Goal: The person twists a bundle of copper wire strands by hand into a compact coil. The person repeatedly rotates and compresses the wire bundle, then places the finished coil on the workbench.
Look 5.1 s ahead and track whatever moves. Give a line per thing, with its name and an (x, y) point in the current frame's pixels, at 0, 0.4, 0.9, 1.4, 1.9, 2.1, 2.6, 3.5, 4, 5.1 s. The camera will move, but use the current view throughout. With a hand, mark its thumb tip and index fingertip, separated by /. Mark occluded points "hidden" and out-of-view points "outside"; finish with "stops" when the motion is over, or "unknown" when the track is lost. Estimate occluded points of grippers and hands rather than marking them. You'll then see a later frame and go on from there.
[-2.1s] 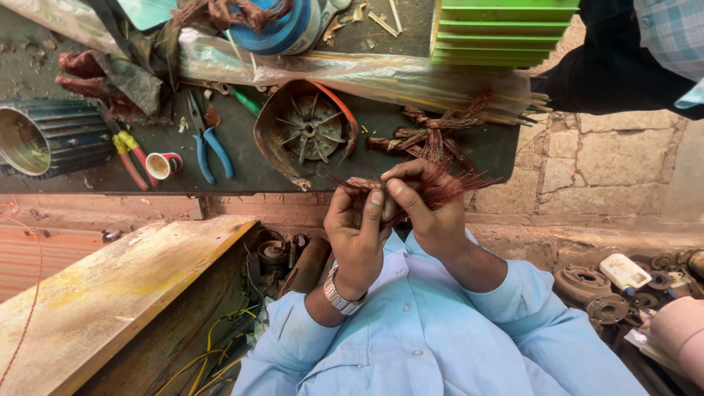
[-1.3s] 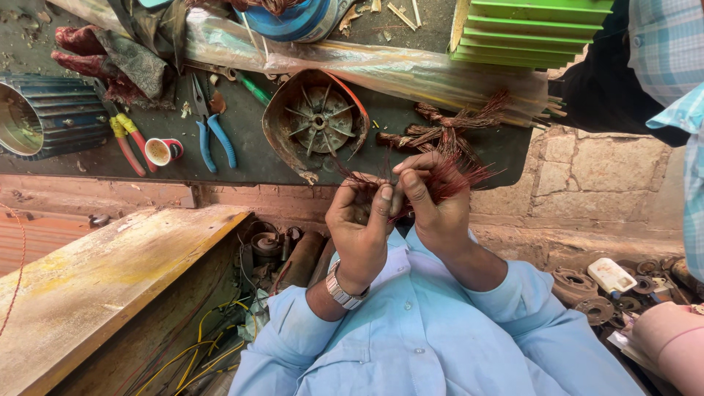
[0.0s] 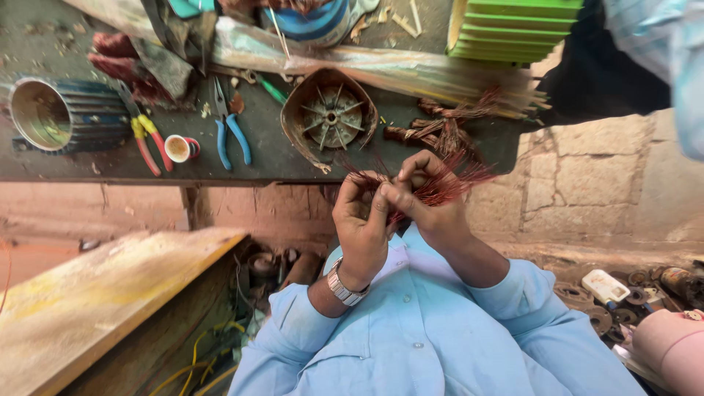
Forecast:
bundle of red copper wire strands: (416, 189) (395, 230) (326, 292) (314, 298) (337, 299) (364, 285) (346, 288) (313, 292) (311, 288) (304, 288)
left hand: (385, 188)/(382, 183) (368, 227)/(360, 222) (304, 274)/(304, 264) (291, 290)/(298, 286) (306, 279)/(310, 273) (325, 273)/(327, 266) (313, 275)/(310, 270) (265, 267)/(274, 263) (267, 267)/(275, 264) (271, 274)/(278, 263)
right hand: (393, 191)/(403, 175) (385, 214)/(383, 202) (300, 286)/(324, 261) (306, 299)/(314, 271) (302, 289)/(326, 271) (332, 275)/(344, 246) (326, 272)/(327, 247) (297, 277)/(302, 264) (298, 274)/(301, 259) (289, 283)/(299, 264)

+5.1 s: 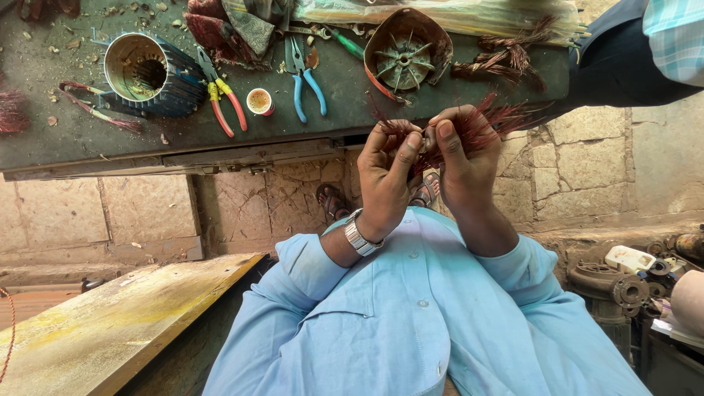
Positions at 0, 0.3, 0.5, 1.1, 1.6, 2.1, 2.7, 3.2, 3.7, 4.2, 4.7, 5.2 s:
right hand: (441, 127)/(437, 124) (431, 136)/(436, 118) (428, 137)/(429, 116) (435, 130)/(433, 129) (431, 133)/(431, 129) (429, 129)/(428, 122) (434, 133)/(432, 128) (431, 133)/(427, 129) (417, 148)/(437, 114) (429, 130)/(430, 109) (437, 123)/(435, 123) (436, 122)/(436, 121)

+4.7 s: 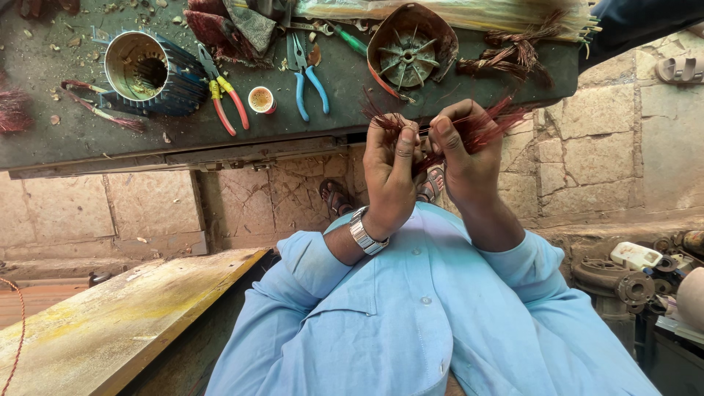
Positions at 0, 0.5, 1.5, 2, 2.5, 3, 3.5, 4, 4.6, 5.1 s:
bundle of red copper wire strands: (447, 143) (448, 140) (456, 135) (457, 134) (456, 133) (453, 132) (455, 134) (459, 131) (464, 129) (466, 134)
left hand: (409, 131)/(411, 127) (412, 130)/(412, 125) (425, 133)/(425, 127) (427, 132)/(426, 128) (427, 134)/(425, 131) (415, 128)/(421, 122) (423, 131)/(424, 129) (423, 130)/(426, 129) (429, 137)/(431, 133) (427, 133)/(426, 128)
right hand: (439, 119)/(437, 118) (438, 118)/(439, 116) (437, 124)/(446, 114) (447, 121)/(452, 119) (441, 116)/(441, 108) (436, 121)/(448, 109) (431, 121)/(436, 109) (435, 119)/(457, 114) (443, 114)/(444, 110) (453, 120)/(456, 126)

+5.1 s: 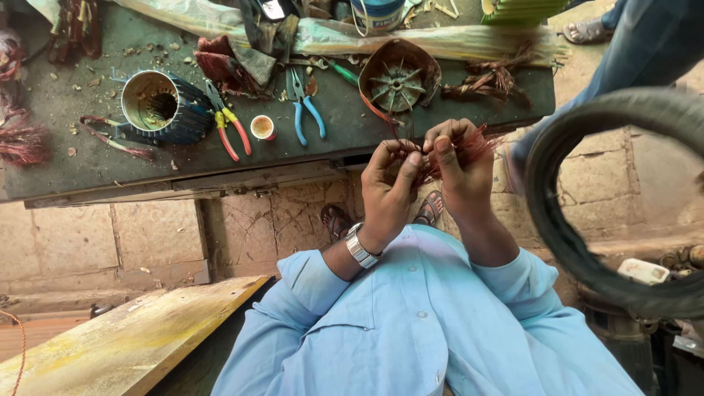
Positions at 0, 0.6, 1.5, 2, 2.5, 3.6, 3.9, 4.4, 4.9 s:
left hand: (416, 155)/(416, 151) (419, 160)/(420, 160) (412, 155)/(412, 150) (412, 156)/(414, 152) (415, 157)/(413, 155) (418, 158)/(421, 158) (423, 161)/(427, 162) (418, 157)/(420, 148) (416, 156)/(415, 151)
right hand: (438, 143)/(442, 148) (425, 153)/(426, 146) (429, 145)/(429, 141) (428, 146)/(426, 144) (427, 146)/(428, 140) (431, 147)/(433, 138) (431, 146)/(433, 138) (438, 141)/(440, 140) (438, 138)/(440, 137)

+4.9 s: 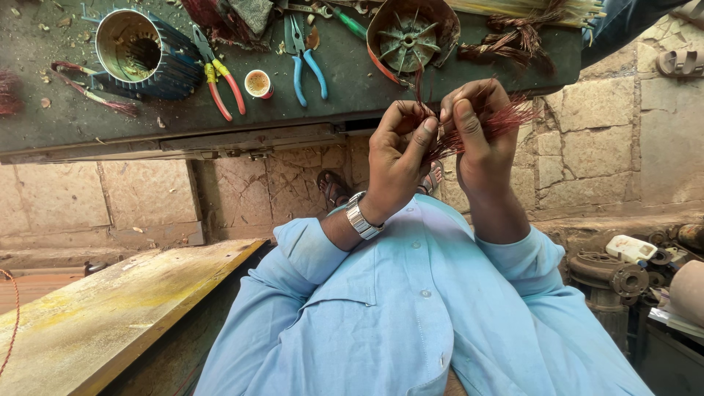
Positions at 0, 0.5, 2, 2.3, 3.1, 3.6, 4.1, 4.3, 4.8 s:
right hand: (458, 104)/(460, 103) (444, 113)/(445, 107) (456, 107)/(456, 110) (441, 118)/(452, 103) (453, 107)/(456, 104) (449, 114)/(466, 116) (451, 113)/(454, 104) (456, 112)/(458, 103) (445, 117)/(450, 107)

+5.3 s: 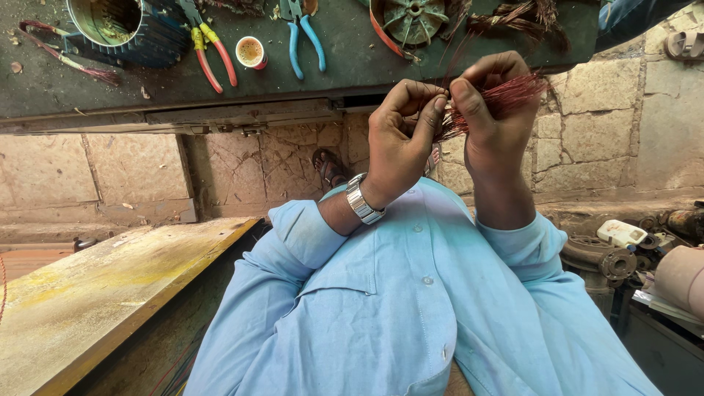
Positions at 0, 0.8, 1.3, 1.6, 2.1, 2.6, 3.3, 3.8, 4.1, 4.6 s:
bundle of red copper wire strands: (484, 106) (487, 101) (485, 98) (487, 98) (488, 101) (489, 99) (495, 95) (471, 114) (395, 128) (316, 164)
left hand: (442, 102)/(442, 96) (443, 102)/(444, 98) (443, 101)/(444, 97) (445, 101)/(444, 98) (445, 102)/(445, 97) (447, 102)/(447, 101) (453, 102)/(458, 94) (430, 116)/(438, 114) (371, 144)/(375, 142) (299, 174)/(297, 176)
right hand: (460, 84)/(474, 81) (466, 76)/(468, 69) (457, 75)/(466, 59) (459, 76)/(460, 71) (474, 76)/(471, 78) (463, 77)/(468, 84) (472, 73)/(466, 93) (458, 84)/(446, 99) (384, 109)/(369, 110) (322, 129)/(305, 133)

